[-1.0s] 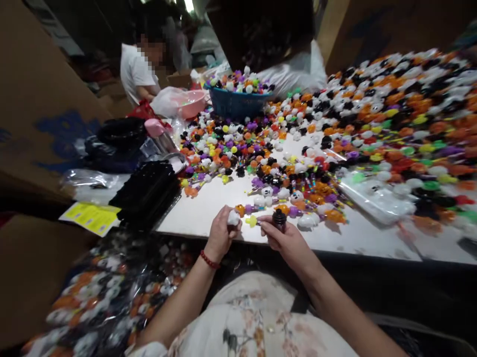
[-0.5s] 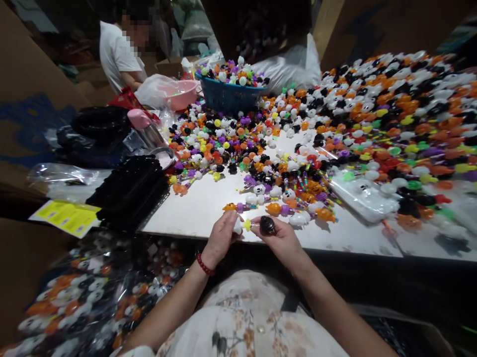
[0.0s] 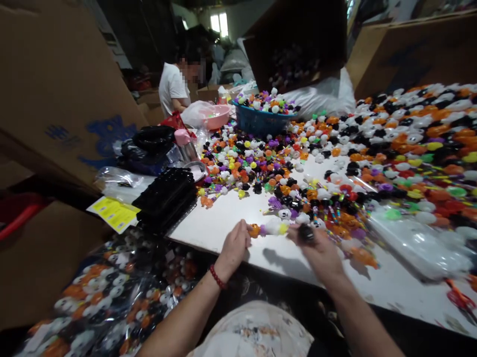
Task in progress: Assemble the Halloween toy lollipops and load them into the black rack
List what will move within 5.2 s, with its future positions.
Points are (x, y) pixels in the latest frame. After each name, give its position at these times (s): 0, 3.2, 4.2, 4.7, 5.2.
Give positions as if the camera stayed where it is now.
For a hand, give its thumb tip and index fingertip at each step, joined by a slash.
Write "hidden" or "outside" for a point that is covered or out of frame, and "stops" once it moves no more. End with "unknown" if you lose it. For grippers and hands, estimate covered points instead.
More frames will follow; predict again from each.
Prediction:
bunch of black and orange toy lollipops: (306, 234) (247, 236) (243, 242) (245, 239) (241, 243)
right hand: (295, 232)/(292, 227) (255, 238)/(249, 230) (244, 249)/(241, 250) (242, 241)/(236, 233) (243, 251)/(235, 236)

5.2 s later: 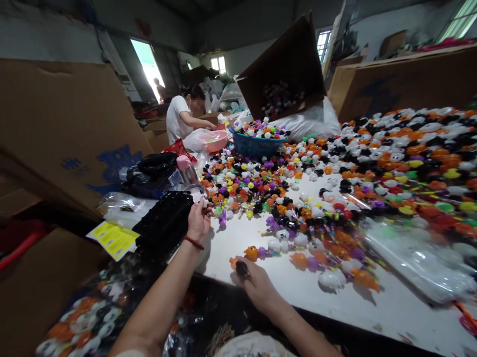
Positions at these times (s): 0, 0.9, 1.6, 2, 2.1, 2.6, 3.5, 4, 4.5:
bunch of black and orange toy lollipops: (241, 268) (248, 275) (253, 269) (265, 262) (266, 261) (284, 271) (281, 277) (281, 275) (276, 276)
purple toy lollipop stick: (222, 221) (222, 221) (220, 246) (247, 253) (248, 252) (257, 258) (253, 275) (256, 278) (254, 285)
white skull topper: hidden hidden hidden hidden hidden (234, 268) (240, 275) (245, 280) (246, 285)
left hand: (204, 199)/(205, 203) outside (224, 251)/(224, 256) (252, 262)/(256, 266) (254, 261)/(257, 263) (239, 252)/(241, 251) (238, 251)/(247, 267) (246, 256)/(252, 271) (244, 257)/(249, 282)
right hand: (242, 276)/(234, 260) (240, 282)/(239, 266) (239, 269)/(242, 276) (249, 264)/(246, 262) (250, 265)/(247, 260) (267, 271)/(266, 266) (263, 281)/(266, 283) (264, 281)/(270, 288) (258, 286)/(263, 289)

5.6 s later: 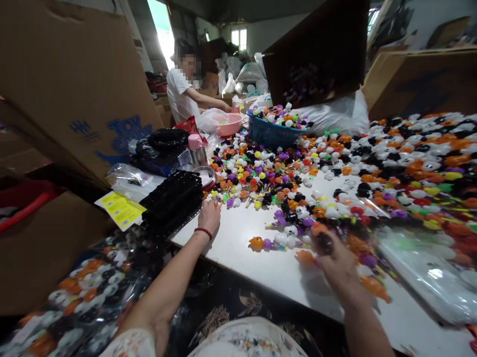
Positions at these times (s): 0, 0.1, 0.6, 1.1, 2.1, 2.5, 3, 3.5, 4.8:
bunch of black and orange toy lollipops: (322, 239) (289, 260) (264, 251) (264, 249) (281, 238) (279, 240) (296, 252) (303, 261) (293, 262)
orange toy lollipop stick: (222, 208) (222, 209) (252, 239) (256, 233) (272, 227) (271, 229) (276, 240) (279, 252) (275, 250)
black round toy topper: hidden hidden hidden hidden hidden (252, 223) (257, 238) (266, 248) (270, 257)
left hand: (222, 206)/(218, 205) (227, 208)/(225, 209) (241, 220)/(242, 219) (244, 203)/(241, 192) (275, 194)/(272, 190) (262, 226)/(256, 216) (256, 234)/(260, 235) (266, 243)/(268, 246) (271, 250)/(268, 260)
right hand: (315, 241)/(312, 234) (285, 254)/(276, 244) (269, 241)/(268, 219) (256, 245)/(258, 251) (268, 231)/(263, 249) (269, 233)/(262, 237) (281, 247)/(282, 256) (286, 259)/(303, 275) (279, 263)/(288, 276)

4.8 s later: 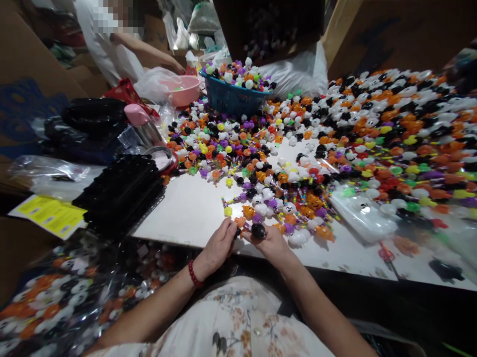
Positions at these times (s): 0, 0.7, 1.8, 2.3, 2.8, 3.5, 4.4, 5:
bunch of black and orange toy lollipops: (258, 231) (275, 213) (291, 283) (280, 277) (270, 272) (276, 250) (271, 248) (270, 251)
orange toy lollipop stick: (240, 224) (238, 218) (210, 216) (206, 206) (208, 224) (231, 245) (251, 236) (254, 243)
black round toy topper: (236, 232) (260, 234) hidden hidden hidden (238, 231) (236, 232) (239, 237)
left hand: (236, 225)/(236, 235) (246, 216)/(245, 217) (224, 220)/(219, 212) (215, 207)/(210, 201) (222, 219)/(218, 226) (236, 228)/(237, 230) (234, 226)/(234, 227) (245, 233)/(244, 236)
right hand: (244, 236)/(254, 244) (261, 213)/(259, 221) (285, 286)/(283, 289) (259, 274)/(252, 270) (261, 271)/(254, 266) (255, 244)/(260, 250) (253, 248)/(251, 233) (260, 250)/(255, 233)

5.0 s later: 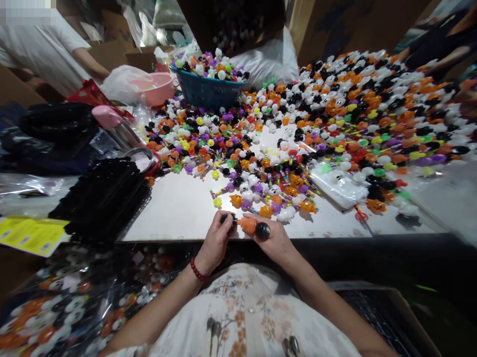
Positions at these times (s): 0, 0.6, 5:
bunch of black and orange toy lollipops: (259, 229) (270, 219) hidden
right hand: (249, 230)/(242, 216) (253, 225)/(254, 224) unknown

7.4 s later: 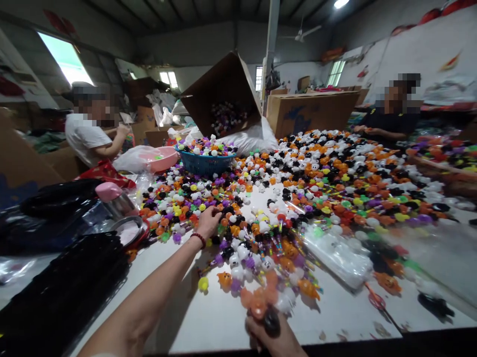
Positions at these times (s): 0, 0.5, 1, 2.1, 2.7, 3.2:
bunch of black and orange toy lollipops: (267, 314) (268, 312) (268, 309) (278, 310) (265, 303) (206, 231)
white ghost topper: hidden hidden hidden (225, 289) (220, 299) (165, 285)
left hand: (221, 213)/(221, 213) (250, 201)/(251, 195) (253, 202)/(248, 201) (222, 278)/(231, 279) (231, 294)/(232, 292) (166, 268)/(169, 270)

